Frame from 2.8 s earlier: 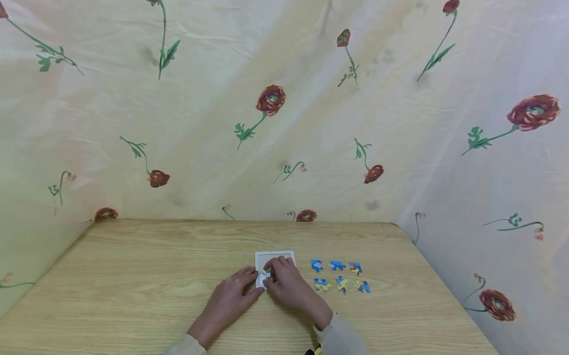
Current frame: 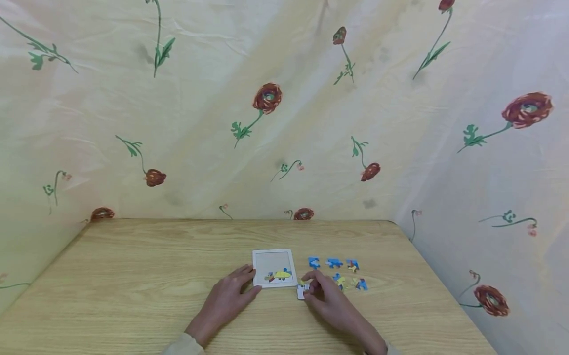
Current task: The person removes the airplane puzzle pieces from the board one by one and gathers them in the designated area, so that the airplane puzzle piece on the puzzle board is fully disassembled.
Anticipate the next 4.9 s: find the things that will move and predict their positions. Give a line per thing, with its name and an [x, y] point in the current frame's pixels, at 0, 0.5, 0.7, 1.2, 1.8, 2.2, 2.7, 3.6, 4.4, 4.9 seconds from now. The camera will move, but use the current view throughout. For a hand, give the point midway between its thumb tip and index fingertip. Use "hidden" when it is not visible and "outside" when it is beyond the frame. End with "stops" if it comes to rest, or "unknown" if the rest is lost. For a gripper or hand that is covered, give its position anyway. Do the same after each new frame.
white puzzle piece with red airplane nose: [303, 291] [313, 296] [316, 298] [322, 304] stops
right hand: [311, 288] [321, 294] [324, 295] [330, 301] [330, 304] [331, 305] [333, 292] [295, 278] [281, 277] [281, 278]

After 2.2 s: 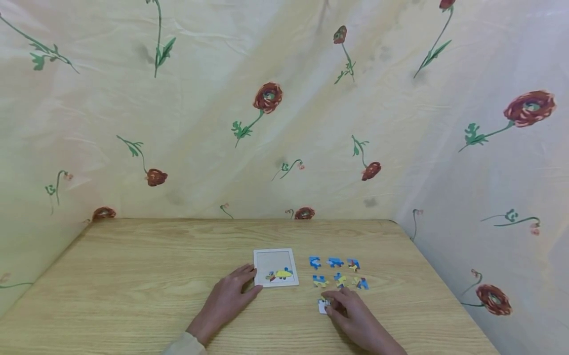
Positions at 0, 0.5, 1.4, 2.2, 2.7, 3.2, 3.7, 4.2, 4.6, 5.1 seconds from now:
right hand: [332, 304] [334, 291] [296, 278] [282, 277] [282, 277] [282, 275] [283, 276] [282, 276] [283, 275] [292, 272]

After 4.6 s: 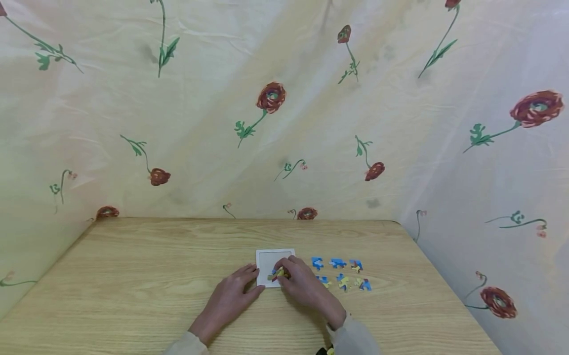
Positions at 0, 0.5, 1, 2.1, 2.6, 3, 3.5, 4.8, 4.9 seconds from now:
yellow, red and white puzzle piece: [276, 275] [284, 274] [304, 280] [333, 292] [343, 296] [348, 301] [350, 306] stops
right hand: [285, 275] [294, 272] [314, 278] [341, 289] [351, 294] [356, 299] [358, 303] [359, 292] [356, 289]

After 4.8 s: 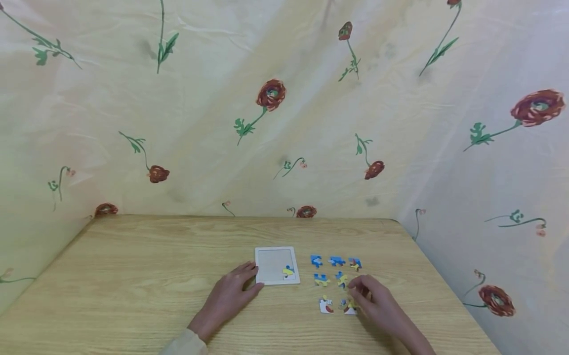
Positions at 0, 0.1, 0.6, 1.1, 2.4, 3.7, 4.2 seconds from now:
right hand: [358, 290] [355, 287] [333, 281] [317, 276] [296, 273] [297, 269] [298, 269]

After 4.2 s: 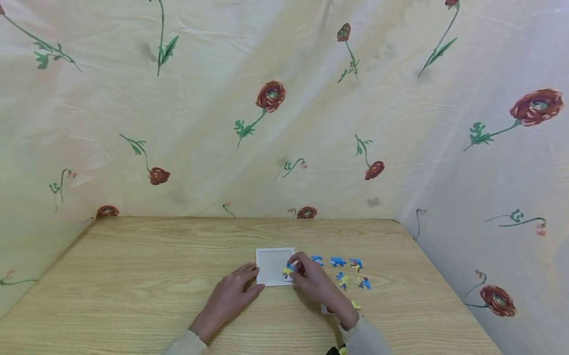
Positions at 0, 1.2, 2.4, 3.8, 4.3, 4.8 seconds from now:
blue and yellow corner puzzle piece: [290, 273] [305, 275] [335, 286] [365, 296] [369, 301] [369, 304]
right hand: [299, 269] [315, 273] [344, 282] [375, 294] [380, 297] [379, 300]

